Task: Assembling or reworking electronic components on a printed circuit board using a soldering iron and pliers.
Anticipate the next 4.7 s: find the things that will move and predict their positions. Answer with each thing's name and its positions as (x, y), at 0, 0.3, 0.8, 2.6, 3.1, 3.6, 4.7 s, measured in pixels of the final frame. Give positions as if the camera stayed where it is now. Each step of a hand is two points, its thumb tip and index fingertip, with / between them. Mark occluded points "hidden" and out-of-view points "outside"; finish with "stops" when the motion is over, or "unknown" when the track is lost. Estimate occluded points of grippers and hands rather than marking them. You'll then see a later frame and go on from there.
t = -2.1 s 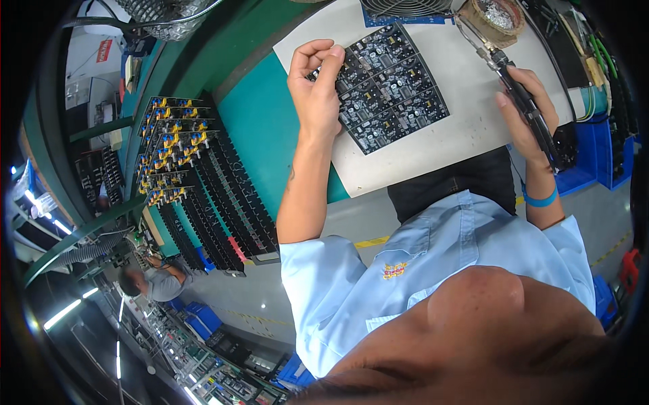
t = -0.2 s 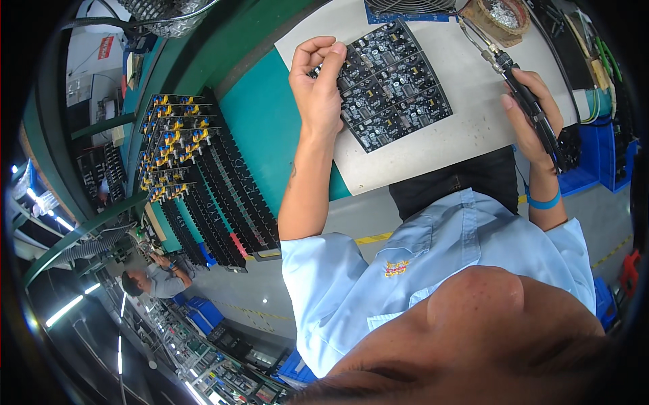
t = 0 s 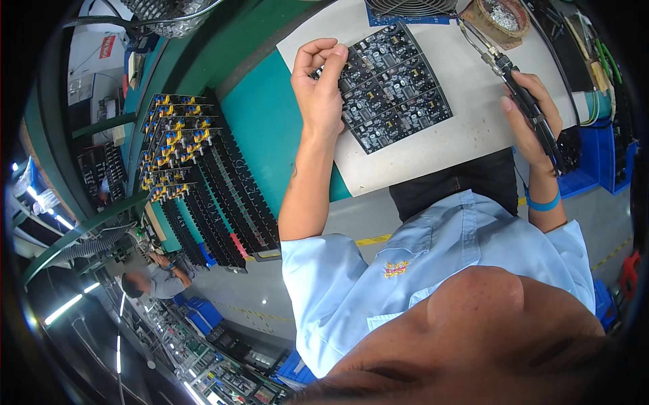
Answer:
black circuit board panel: (388, 88) (388, 87) (387, 87) (380, 91) (380, 91) (380, 91) (366, 90)
black soldering iron with solder feed tube: (523, 100) (522, 99) (518, 97) (516, 107) stops
right hand: (504, 103)/(509, 73) (503, 102)/(508, 72) (502, 103)/(505, 74) (496, 106)/(501, 82) stops

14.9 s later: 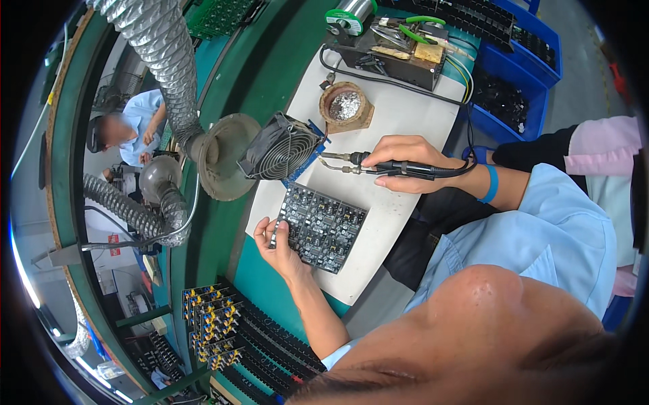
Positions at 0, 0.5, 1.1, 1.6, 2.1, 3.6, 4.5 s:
black soldering iron with solder feed tube: (393, 168) (393, 167) (393, 167) (396, 158) (396, 158) (391, 212) (393, 229)
left hand: (281, 224)/(266, 219) (283, 222)/(267, 219) (286, 225)/(271, 220) (281, 219)/(271, 214) (284, 213)/(270, 210) (242, 245)/(257, 225) (245, 240)/(261, 225)
right hand: (385, 180)/(368, 165) (386, 180)/(369, 164) (388, 179)/(370, 165) (389, 172)/(371, 154) (390, 173)/(374, 153) (397, 220)/(374, 212) (401, 238)/(375, 236)

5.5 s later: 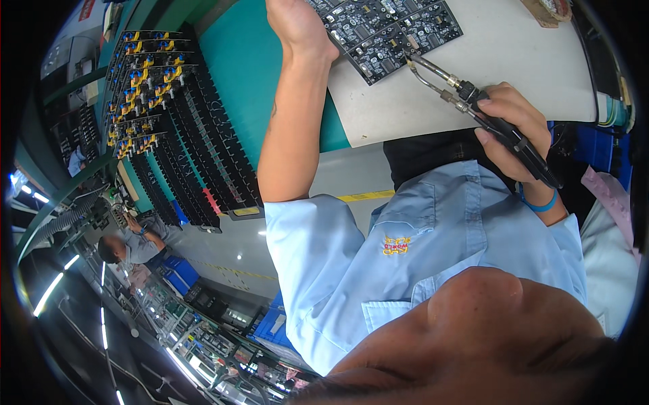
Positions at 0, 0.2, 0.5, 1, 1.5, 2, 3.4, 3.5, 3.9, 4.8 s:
black soldering iron with solder feed tube: (493, 119) (485, 121) (489, 120) (496, 119) (482, 122) (480, 121) (520, 113) (562, 94) (532, 103) (484, 118)
right hand: (483, 133)/(476, 105) (479, 134)/(470, 107) (481, 134)/(473, 107) (484, 133)/(479, 104) (475, 134)/(466, 107) (475, 133)/(464, 106) (509, 119)/(509, 88) (537, 95)/(544, 67) (517, 113)/(526, 85) (475, 129)/(467, 102)

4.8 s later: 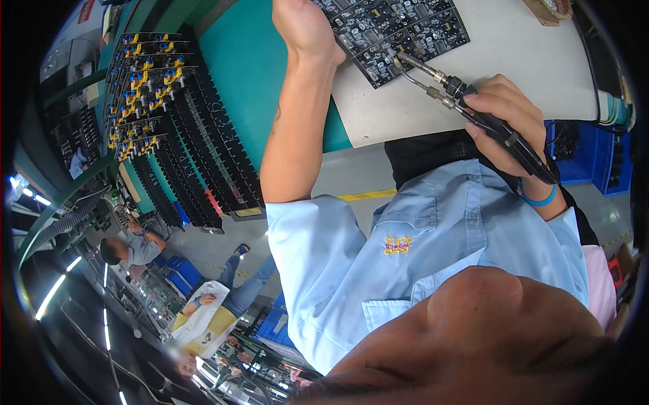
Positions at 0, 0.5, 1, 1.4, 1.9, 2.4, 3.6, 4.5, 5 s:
black soldering iron with solder feed tube: (483, 116) (508, 112) (572, 87) (488, 118) (487, 118) (562, 95) (487, 116) (487, 108) (493, 104)
right hand: (474, 127)/(465, 101) (498, 119)/(496, 90) (541, 86)/(562, 62) (482, 129)/(474, 103) (479, 130)/(468, 102) (545, 92)/(554, 62) (480, 125)/(472, 97) (475, 117)/(466, 89) (482, 118)/(473, 87)

